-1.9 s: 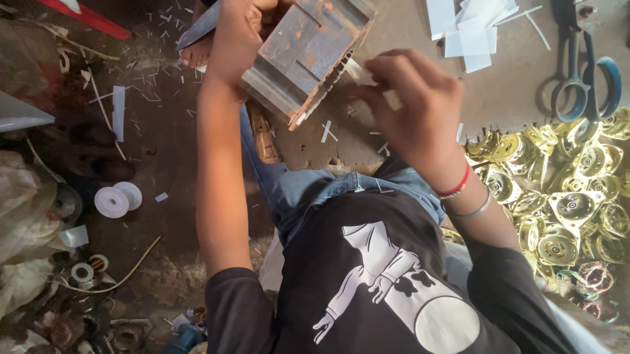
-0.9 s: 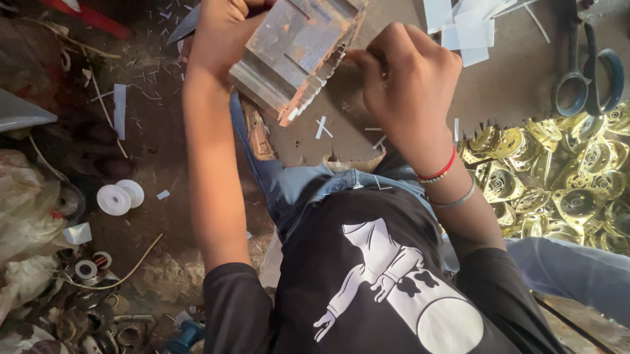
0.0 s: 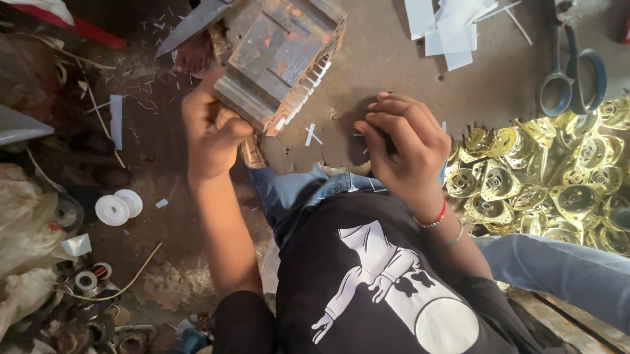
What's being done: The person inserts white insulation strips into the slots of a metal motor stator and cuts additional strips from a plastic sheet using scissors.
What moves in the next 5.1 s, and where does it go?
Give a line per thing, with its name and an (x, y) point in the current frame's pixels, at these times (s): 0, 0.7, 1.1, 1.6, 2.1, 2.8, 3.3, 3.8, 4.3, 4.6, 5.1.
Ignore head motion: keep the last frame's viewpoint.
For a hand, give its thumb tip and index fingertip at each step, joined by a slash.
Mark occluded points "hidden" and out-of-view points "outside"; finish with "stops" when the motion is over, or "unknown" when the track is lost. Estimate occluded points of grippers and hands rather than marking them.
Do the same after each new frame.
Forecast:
rusty metal motor stator: (281, 61) (287, 72) stops
blue-handled scissors: (567, 44) (567, 44) (567, 48) (547, 104) (461, 193) (440, 194) (435, 187) (458, 186) (434, 191) (430, 193) (429, 198)
white insulation strip: hidden hidden hidden hidden (442, 78) (449, 115) (440, 106) (415, 120) (421, 99) (420, 103) (430, 119)
left hand: (249, 122)/(247, 67) (272, 24)/(262, 10) (458, 71)/(490, 30) (503, 38)/(484, 22) (432, 71)/(452, 55) (441, 116)/(450, 100) (435, 109)/(446, 90) (433, 96)/(413, 94) (405, 89)/(426, 72) (414, 103)/(428, 83) (425, 123)/(435, 107)
right hand: (360, 122)/(373, 117) (484, 95)/(488, 97) (550, 108)/(560, 93) (519, 155)/(536, 138) (487, 246)/(434, 219) (442, 246)/(414, 219) (403, 226)/(414, 221) (429, 226)/(426, 207) (440, 243)/(406, 218) (434, 243)/(403, 219) (422, 245)/(406, 220)

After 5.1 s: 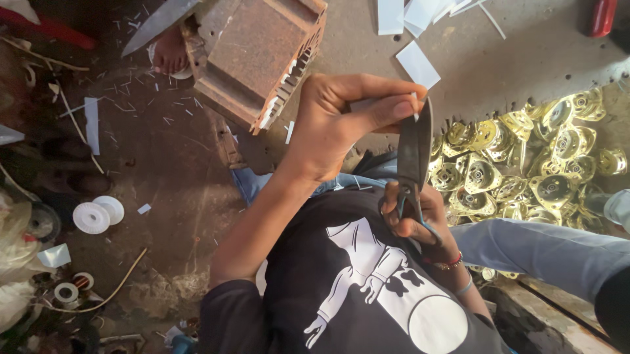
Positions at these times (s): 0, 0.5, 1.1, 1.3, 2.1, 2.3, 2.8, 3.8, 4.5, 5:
rusty metal motor stator: (261, 57) (261, 57) (261, 57) (261, 57) (261, 57) (261, 57) (261, 57) (273, 65) (262, 55) (262, 55)
blue-handled scissors: (411, 182) (451, 165) (533, 38) (533, 38) (533, 38) (533, 38) (533, 38) (533, 38) (533, 38) (533, 46)
white insulation strip: (409, 102) (405, 108) (392, 156) (391, 151) (366, 164) (359, 160) (298, 97) (299, 100) hidden hidden
left hand: (405, 106)/(415, 90) (401, 102)/(414, 86) (401, 169)/(397, 170) (380, 177)/(373, 146) (355, 169)/(341, 159) (349, 166)/(332, 156) (205, 142)/(174, 89) (228, 143)/(222, 57) (232, 143)/(186, 69) (445, 102)/(455, 67)
right hand: (407, 230)/(391, 208) (421, 198)/(423, 175) (425, 155)/(424, 142) (418, 146)/(417, 145) (362, 184)/(367, 148) (352, 171)/(360, 143) (314, 102)/(316, 97) (303, 95)/(335, 94) (374, 121)/(383, 111) (522, 99)/(530, 82)

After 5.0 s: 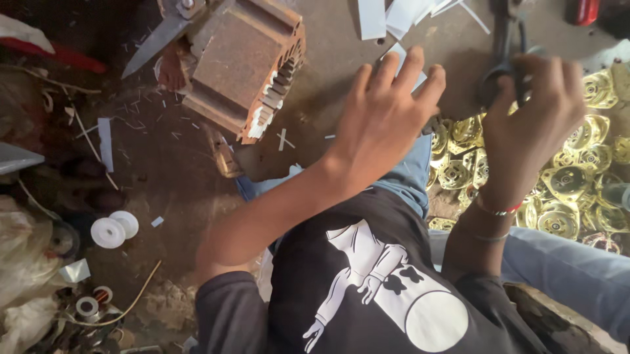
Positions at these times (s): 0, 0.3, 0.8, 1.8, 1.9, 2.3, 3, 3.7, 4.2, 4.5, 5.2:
blue-handled scissors: (510, 44) (502, 81) (495, 125) (466, 140) (444, 166) (401, 193) (400, 188) (403, 188) (391, 189) (392, 193) (518, 90)
white insulation strip: (404, 65) (398, 62) (396, 21) (393, 138) (377, 119) (348, 105) (372, 103) (357, 95) (360, 105) (364, 112) (359, 103)
left hand: (427, 105)/(433, 71) (411, 94)/(425, 71) (381, 66)/(396, 27) (396, 131)/(401, 130) (370, 111)/(381, 100) (354, 102)/(366, 82) (368, 108)/(378, 89) (351, 88)/(354, 78) (360, 107)/(366, 87) (365, 115)/(370, 96) (360, 108)/(361, 88)
right hand: (510, 95)/(515, 79) (474, 141)/(500, 121) (453, 157)/(463, 147) (406, 165)/(427, 145) (403, 200)/(411, 178) (427, 239)/(392, 219) (391, 231)/(398, 214) (417, 237)/(393, 211) (404, 235)/(382, 216) (403, 237)/(384, 218) (467, 144)/(533, 99)

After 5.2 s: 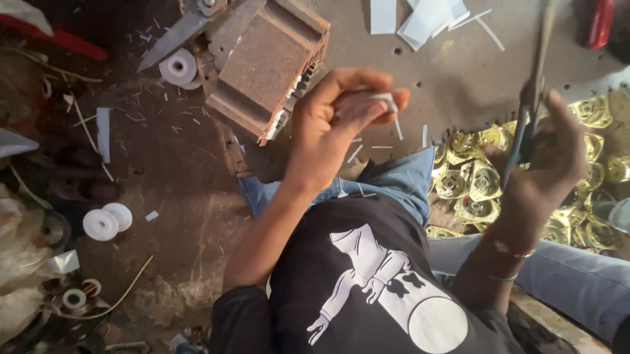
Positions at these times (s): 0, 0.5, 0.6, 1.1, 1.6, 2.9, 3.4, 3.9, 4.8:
blue-handled scissors: (532, 98) (529, 38) (529, 38) (529, 38) (529, 38) (529, 38) (529, 38) (533, 41) (491, 135)
white insulation strip: (379, 101) (392, 159) (394, 156) (398, 177) (344, 157) (308, 108) hidden hidden hidden
left hand: (378, 107)/(381, 86) (403, 169)/(404, 166) (394, 172)/(392, 154) (390, 206)/(387, 181) (343, 177)/(326, 165) (193, 130)/(238, 67) (190, 130)/(238, 70) (240, 173)/(223, 164) (415, 23)/outside
right hand: (477, 149)/(543, 108) (414, 164)/(409, 162) (413, 158)/(411, 157) (425, 173)/(423, 169) (344, 164)/(351, 140) (315, 107)/(331, 104) (342, 75)/(350, 47) (518, 103)/(519, 78) (462, 173)/(488, 140)

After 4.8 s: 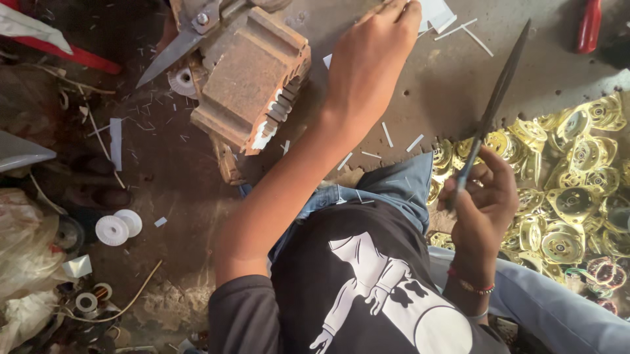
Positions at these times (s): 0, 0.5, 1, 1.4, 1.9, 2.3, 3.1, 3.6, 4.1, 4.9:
blue-handled scissors: (479, 143) (480, 145) (403, 197) (407, 202) (411, 197) (418, 201) (402, 205) (511, 113) (510, 49) (510, 49)
white insulation strip: hidden (393, 86) (391, 108) (399, 124) (375, 106) (385, 123) (386, 134) (364, 112) (367, 170) (355, 193)
left hand: (398, 34)/(406, 6) (414, 81)/(414, 75) (379, 105)/(395, 91) (391, 122)/(403, 110) (379, 110)/(384, 84) (380, 116)/(375, 111) (381, 136)/(391, 120) (360, 117)/(365, 105) (377, 186)/(371, 173) (349, 196)/(329, 188)
right hand: (452, 181)/(478, 148) (471, 174)/(446, 168) (421, 245)/(389, 221) (420, 246)/(394, 222) (390, 235)/(403, 214) (416, 248)/(400, 219) (404, 251)/(392, 228) (472, 154)/(518, 114) (387, 164)/(391, 158) (355, 210)/(358, 180)

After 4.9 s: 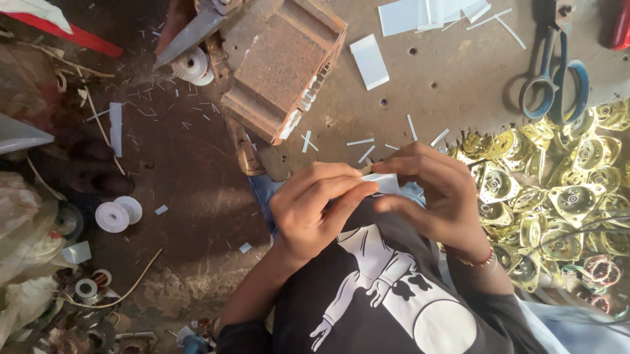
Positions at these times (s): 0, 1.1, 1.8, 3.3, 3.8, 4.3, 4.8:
blue-handled scissors: (559, 44) (559, 44) (559, 44) (559, 44) (552, 43) (539, 89) (533, 83)
white insulation strip: (381, 183) (329, 81) (334, 86) hidden hidden hidden hidden
white insulation strip: (369, 62) (369, 62) (369, 62) (369, 62) (404, 59) (443, 56) (441, 50)
left hand: (375, 185)/(356, 176) (288, 40)/(280, 30) (292, 45)/(287, 30) (182, 84)/(167, 74) (404, 51)/(412, 1) (456, 39)/(432, 36) (427, 47)/(427, 38)
right hand: (378, 200)/(383, 169) (345, 85)/(338, 81) (334, 103)/(340, 80) (476, 85)/(466, 59) (539, 105)/(544, 90) (508, 152)/(532, 124) (505, 144)/(535, 108)

